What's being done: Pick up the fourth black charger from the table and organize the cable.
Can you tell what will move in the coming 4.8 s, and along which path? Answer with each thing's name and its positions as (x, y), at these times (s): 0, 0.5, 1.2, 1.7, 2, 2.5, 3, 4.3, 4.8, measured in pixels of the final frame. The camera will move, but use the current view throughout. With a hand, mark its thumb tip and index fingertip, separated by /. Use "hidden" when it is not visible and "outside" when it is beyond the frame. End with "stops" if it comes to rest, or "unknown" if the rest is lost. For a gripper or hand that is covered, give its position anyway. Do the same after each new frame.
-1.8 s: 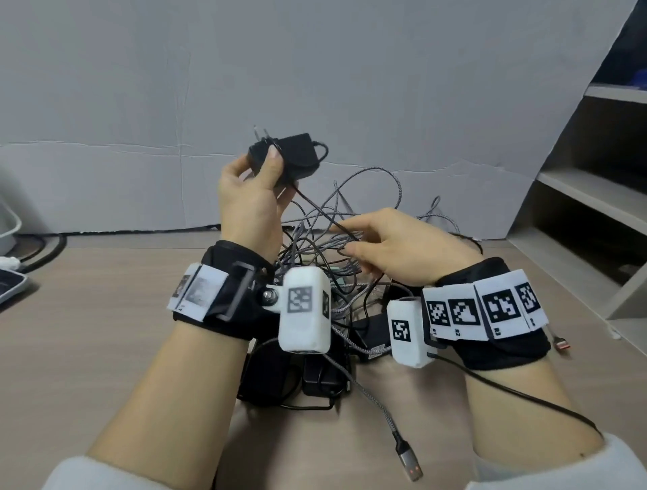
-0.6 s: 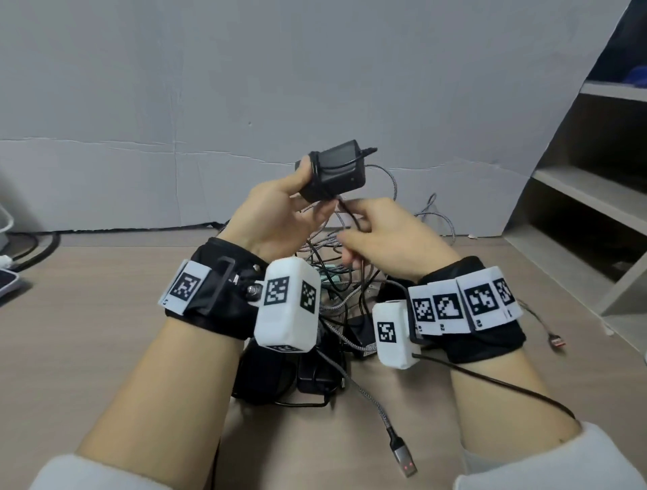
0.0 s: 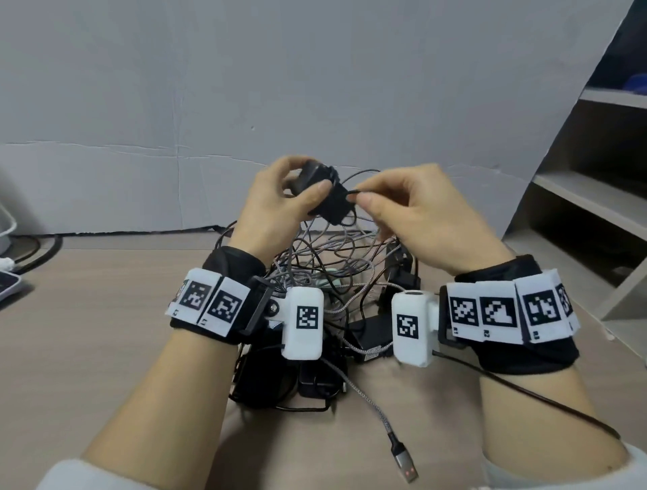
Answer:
black charger with wound cable: (326, 192) (358, 223) (348, 177) (323, 184) (349, 215) (353, 218) (345, 217) (356, 235) (361, 235)
left hand: (324, 183)/(316, 167) (342, 199)/(353, 201) (327, 173)/(338, 179) (311, 176)/(304, 164) (338, 181)/(337, 177) (340, 193)/(348, 204) (341, 201)/(334, 211) (355, 230)/(346, 229) (358, 221)/(349, 223)
right hand: (357, 195)/(348, 202) (381, 183)/(376, 192) (346, 244)/(327, 221) (337, 218)/(332, 225) (371, 181)/(373, 196) (346, 217)/(372, 204) (364, 195)/(376, 197) (364, 187)/(359, 194) (365, 188)/(359, 184)

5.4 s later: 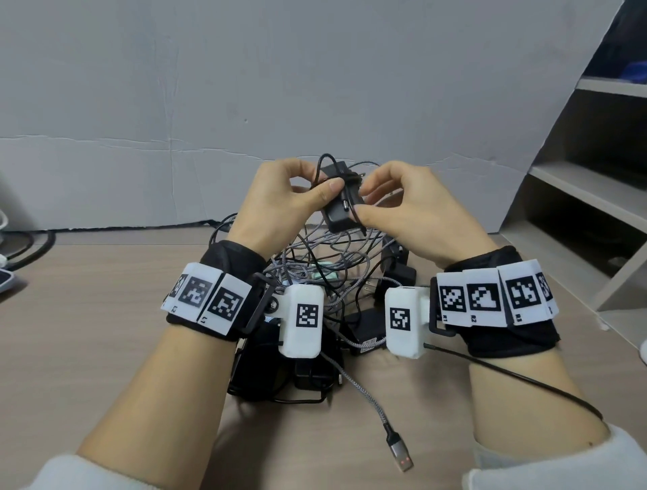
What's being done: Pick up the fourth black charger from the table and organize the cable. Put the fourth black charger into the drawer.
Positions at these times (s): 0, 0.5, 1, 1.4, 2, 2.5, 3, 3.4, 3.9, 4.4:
black charger with wound cable: (342, 198) (338, 203) (331, 199) (349, 203) (369, 233) (397, 211) (484, 231) outside hidden hidden
left hand: (340, 182)/(326, 190) (345, 186)/(321, 193) (335, 183)/(319, 188) (351, 193)/(343, 170) (355, 213)/(366, 196) (370, 205)/(391, 177) (477, 196)/(475, 223) (633, 317)/outside outside outside
right hand: (348, 208)/(361, 191) (361, 193)/(364, 196) (358, 195)/(357, 204) (393, 159)/(391, 169) (385, 177)/(392, 178) (388, 174)/(371, 197) (469, 201)/(477, 182) outside unknown

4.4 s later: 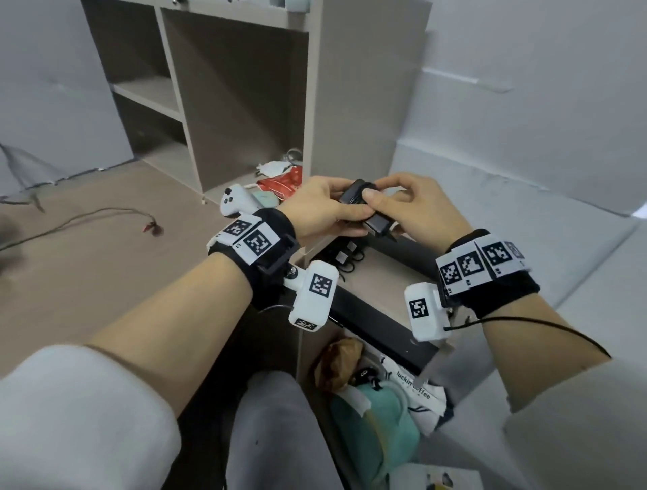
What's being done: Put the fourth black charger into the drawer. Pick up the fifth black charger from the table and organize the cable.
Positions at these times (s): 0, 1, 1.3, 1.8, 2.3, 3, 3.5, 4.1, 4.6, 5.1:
black charger with wound cable: (368, 207) (355, 276) (347, 271) (346, 271) (338, 267) hidden hidden hidden hidden hidden
left hand: (369, 213)/(374, 197) (337, 274)/(343, 307) (336, 278)/(341, 309) (337, 271)/(336, 298) (322, 257)/(328, 279) (26, 163)/(31, 188) outside outside outside unknown
right hand: (365, 192)/(370, 192) (341, 279)/(355, 274) (334, 279)/(347, 275) (349, 268)/(352, 264) (361, 277)/(357, 268) (135, 201)/(130, 203) outside outside outside outside

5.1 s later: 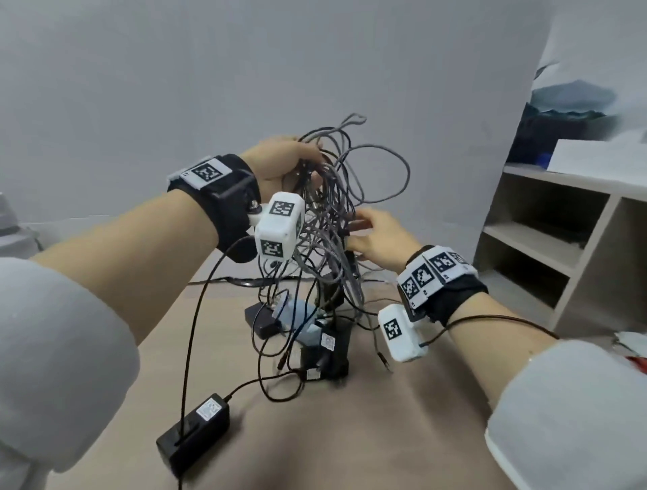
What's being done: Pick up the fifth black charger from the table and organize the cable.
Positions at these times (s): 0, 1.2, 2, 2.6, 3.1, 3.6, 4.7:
black charger with barrel plug: hidden (378, 239) (394, 194) (371, 238) (368, 231) (387, 225) (386, 219)
tangled bundle of cables and chargers: (319, 238) (305, 295) (297, 313) (296, 323) (296, 323) (299, 321) (307, 341)
left hand: (319, 163)/(318, 150) (310, 224)/(315, 198) (295, 225)/(281, 177) (303, 143)/(311, 161) (323, 165)/(327, 158) (293, 251)/(282, 263) (343, 185)/(338, 199)
right hand: (336, 240)/(336, 226) (394, 197)/(387, 208) (405, 166)/(412, 164) (336, 197)/(350, 192) (351, 188)/(346, 199) (381, 187)/(374, 194) (393, 185)/(376, 186)

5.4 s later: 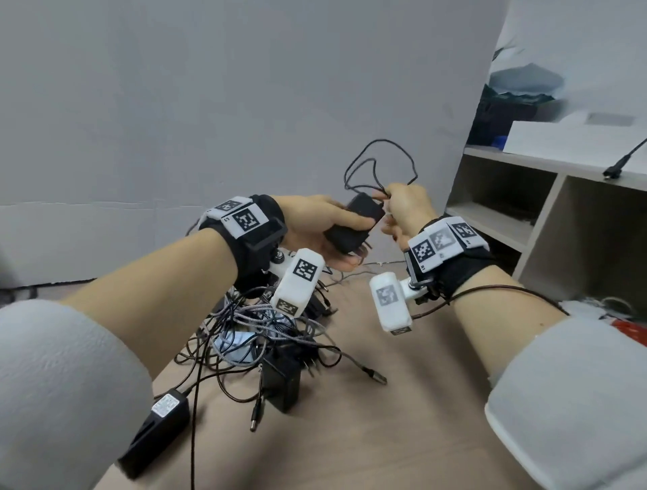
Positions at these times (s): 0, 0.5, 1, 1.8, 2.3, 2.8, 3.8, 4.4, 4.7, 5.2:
black charger with barrel plug: (354, 223) (303, 254) (322, 210) (317, 222) (255, 219) (279, 236) (307, 260) (294, 216) (277, 223) (308, 265)
left hand: (373, 227)/(369, 238) (320, 266)/(303, 265) (325, 235)/(330, 221) (326, 247)/(317, 217) (249, 215)/(250, 215) (281, 234)/(275, 220) (298, 253)/(301, 233) (274, 213)/(295, 211) (267, 216)/(261, 210) (302, 249)/(306, 241)
right hand: (387, 194)/(374, 194) (436, 264)/(432, 266) (373, 237)/(371, 226) (325, 234)/(331, 218) (344, 246)/(347, 253) (315, 238)/(322, 249) (337, 221)/(343, 224) (298, 277)/(287, 269) (300, 290)/(290, 283) (321, 221)/(311, 216)

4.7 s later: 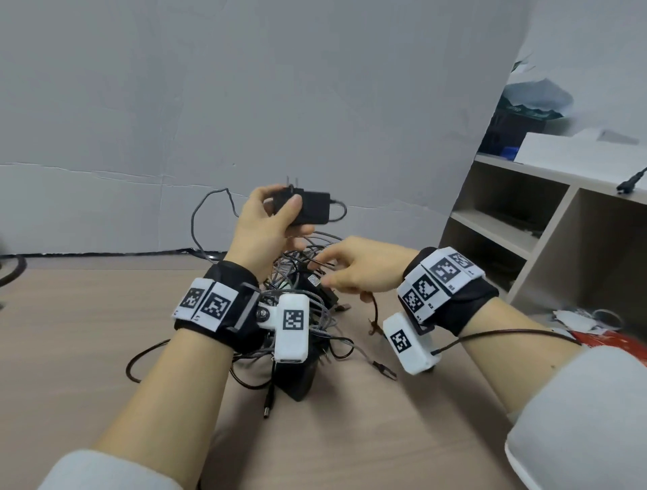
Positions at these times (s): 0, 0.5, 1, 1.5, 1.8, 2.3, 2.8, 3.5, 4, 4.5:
black charger with barrel plug: (303, 207) (334, 251) (352, 233) (329, 200) (300, 197) (327, 233) (356, 241) (321, 184) (291, 211) (337, 249)
left hand: (295, 198)/(287, 193) (330, 235)/(333, 228) (339, 207)/(340, 220) (313, 201)/(313, 200) (290, 195)/(279, 186) (321, 225)/(319, 205) (335, 233)/(346, 228) (301, 190)/(321, 202) (281, 207)/(269, 199) (324, 231)/(332, 224)
right hand: (322, 276)/(310, 269) (353, 208)/(342, 202) (371, 208)/(366, 211) (334, 256)/(315, 241) (332, 282)/(321, 264) (346, 213)/(335, 213) (362, 218)/(357, 220) (331, 252)/(324, 249) (340, 232)/(331, 233) (352, 208)/(352, 212)

